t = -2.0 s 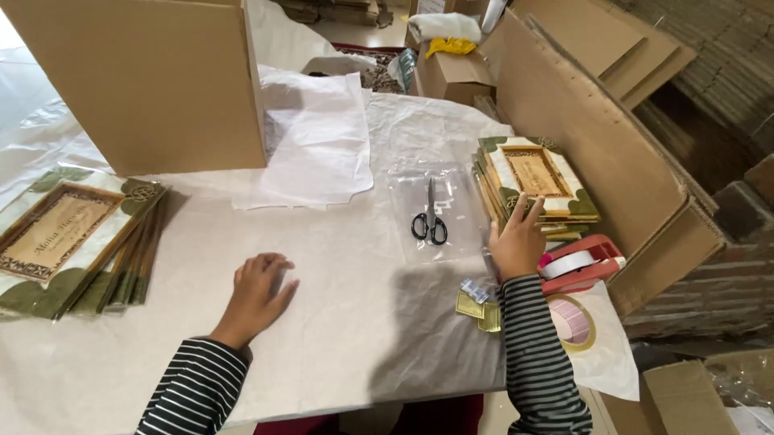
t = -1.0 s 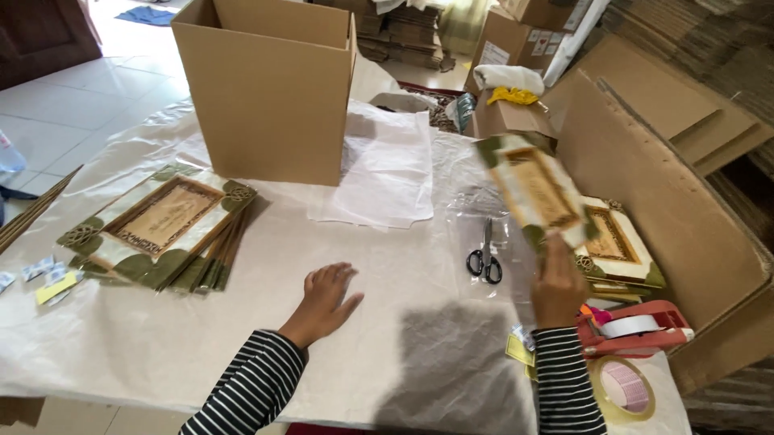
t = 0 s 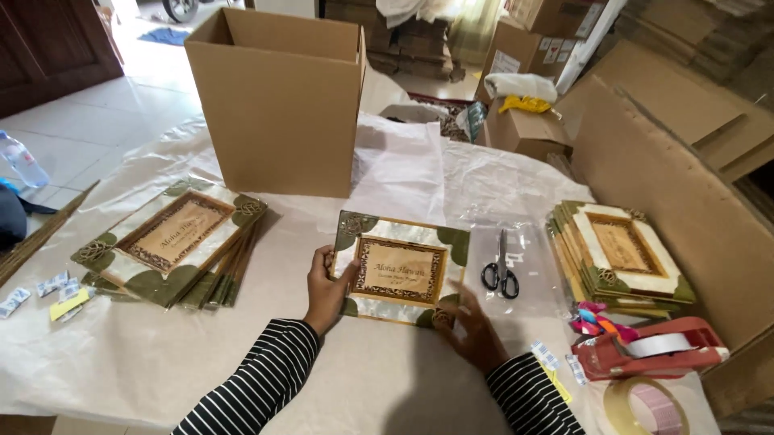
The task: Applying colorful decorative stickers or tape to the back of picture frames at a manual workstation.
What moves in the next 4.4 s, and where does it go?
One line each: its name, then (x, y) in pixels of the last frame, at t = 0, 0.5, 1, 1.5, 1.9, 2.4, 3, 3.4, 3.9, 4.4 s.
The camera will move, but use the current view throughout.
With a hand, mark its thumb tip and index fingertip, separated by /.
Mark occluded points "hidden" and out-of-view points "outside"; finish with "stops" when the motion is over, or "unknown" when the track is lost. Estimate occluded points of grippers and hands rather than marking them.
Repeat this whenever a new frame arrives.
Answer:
green and white picture frame: (400, 271) (406, 286) (402, 283) (401, 282) (400, 278) (397, 279) (392, 281) (390, 280) (393, 274) (397, 274)
pink multicolored cloth: (599, 323) (599, 323) (599, 323) (599, 323) (599, 323) (606, 314) (465, 260) (367, 255) (366, 247) (385, 240)
left hand: (357, 262)/(341, 249) (364, 274)/(344, 268) (366, 275)/(342, 263) (361, 273)/(340, 264) (362, 272)/(340, 263) (360, 268)/(341, 262) (354, 262)/(340, 260) stops
right hand: (436, 324)/(436, 306) (453, 315)/(471, 291) (494, 286)/(506, 284) (535, 310)/(568, 323) (531, 308)/(579, 312) (540, 297)/(595, 287) (459, 277)/(462, 265) (362, 234)/(356, 219) (361, 228)/(365, 226) (383, 218)/(392, 225)

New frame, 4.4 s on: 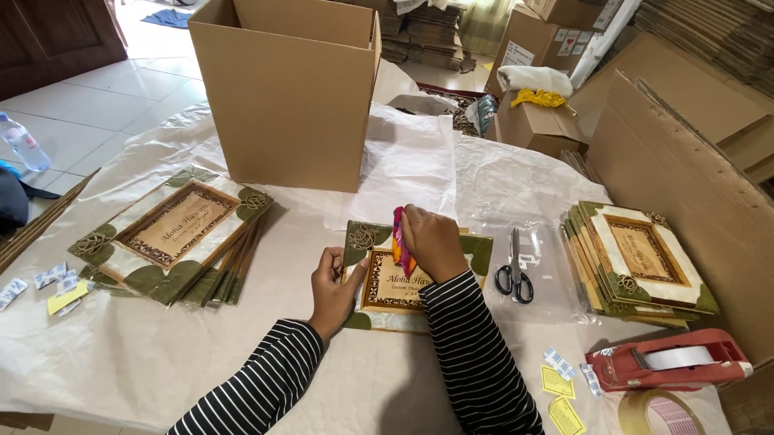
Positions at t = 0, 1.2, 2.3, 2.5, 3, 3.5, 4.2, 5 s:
pink multicolored cloth: (402, 240) (396, 248) (464, 222) (454, 226) (402, 248) (416, 251) (446, 241) (434, 241)
right hand: (399, 217)/(408, 224) (394, 222)/(403, 228) (476, 194)/(484, 207) (456, 205)/(462, 208) (387, 227)/(401, 229) (402, 219)/(418, 230) (435, 210)/(448, 225) (422, 213)/(434, 222)

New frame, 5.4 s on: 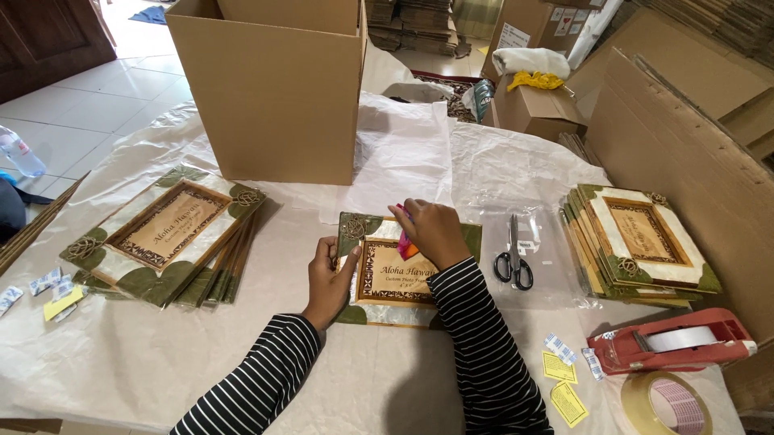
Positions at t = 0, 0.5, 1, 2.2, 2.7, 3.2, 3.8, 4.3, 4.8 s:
pink multicolored cloth: (406, 238) (425, 231) (427, 232) (419, 234) (416, 238) (434, 232) (428, 228) (417, 235) (427, 237)
right hand: (392, 210)/(407, 215) (415, 203)/(428, 211) (416, 203)/(428, 211) (412, 200)/(422, 210) (408, 206)/(420, 217) (428, 200)/(441, 212) (424, 193)/(435, 208) (408, 199)/(420, 210) (418, 202)/(429, 211)

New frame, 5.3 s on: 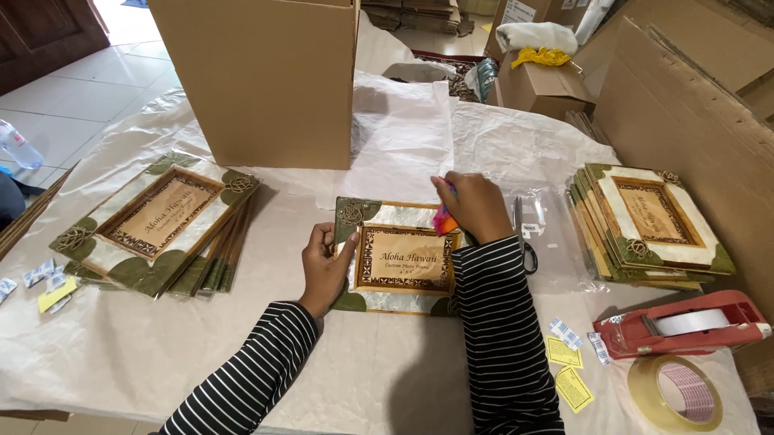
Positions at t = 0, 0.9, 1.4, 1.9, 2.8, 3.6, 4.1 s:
pink multicolored cloth: (444, 216) (428, 218) (422, 221) (433, 222) (413, 226) (430, 221) (432, 215)
right hand: (434, 182)/(445, 191) (419, 187)/(429, 191) (411, 188)/(420, 194) (420, 189)/(429, 193) (400, 189)/(412, 203) (419, 185)/(428, 206) (422, 180)/(434, 200)

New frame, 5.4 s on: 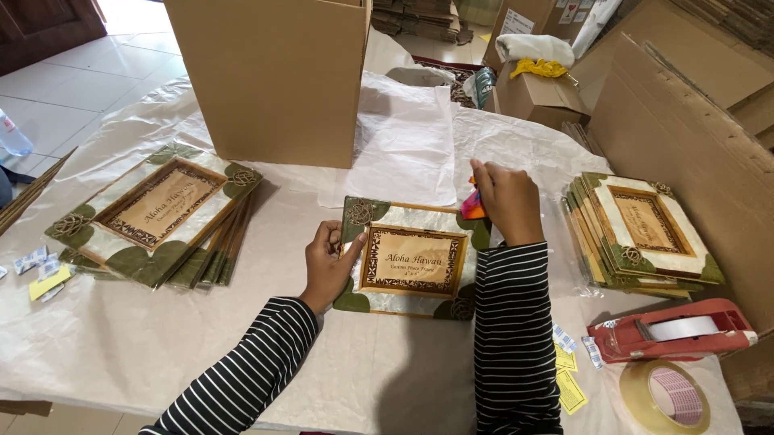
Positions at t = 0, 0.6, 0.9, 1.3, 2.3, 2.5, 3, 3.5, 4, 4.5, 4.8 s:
pink multicolored cloth: (474, 203) (446, 217) (465, 209) (457, 226) (409, 233) (403, 237) (402, 239) (422, 236) (446, 227) (410, 236) (410, 200)
left hand: (370, 234)/(352, 235) (370, 232)/(350, 235) (369, 232)/(351, 236) (368, 232)/(350, 236) (364, 233)/(350, 227) (366, 234)/(351, 229) (353, 231)/(352, 228) stops
right hand: (472, 167)/(480, 186) (431, 182)/(441, 208) (455, 173)/(463, 195) (434, 184)/(446, 216) (380, 198)/(402, 207) (376, 195)/(392, 205) (379, 194)/(394, 206) (400, 190)/(416, 208) (427, 180)/(443, 205) (381, 197)/(404, 208) (349, 210)/(370, 204)

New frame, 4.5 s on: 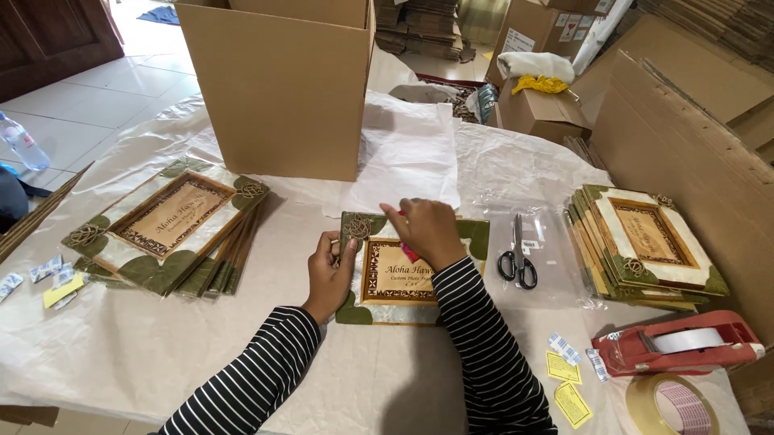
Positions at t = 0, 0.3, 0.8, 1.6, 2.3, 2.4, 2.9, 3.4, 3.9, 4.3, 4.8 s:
green and white picture frame: (411, 271) (412, 271) (416, 271) (412, 268) (411, 270) (410, 269) (412, 269) (403, 263) (393, 266) (399, 262) (402, 253)
pink multicolored cloth: (410, 248) (410, 213) (408, 212) (439, 236) (379, 236) (406, 215) (430, 237) (433, 238) (422, 236) (432, 234) (435, 230)
left hand: (352, 240)/(352, 243) (353, 243)/(353, 243) (355, 246)/(355, 243) (354, 238)/(354, 240) (352, 242)/(352, 243) (349, 242)/(351, 242) (352, 240)/(351, 239) (342, 233)/(340, 232) (351, 222)/(361, 206) (386, 182)/(391, 172) (380, 199)/(387, 190)
right hand: (382, 209)/(405, 220) (350, 221)/(371, 216) (352, 223)/(360, 215) (415, 201)/(433, 216) (349, 233)/(373, 217) (345, 240)/(364, 214) (400, 208)/(427, 219) (411, 202)/(432, 219) (409, 196)/(418, 230) (412, 183)/(420, 227) (422, 194)/(429, 229)

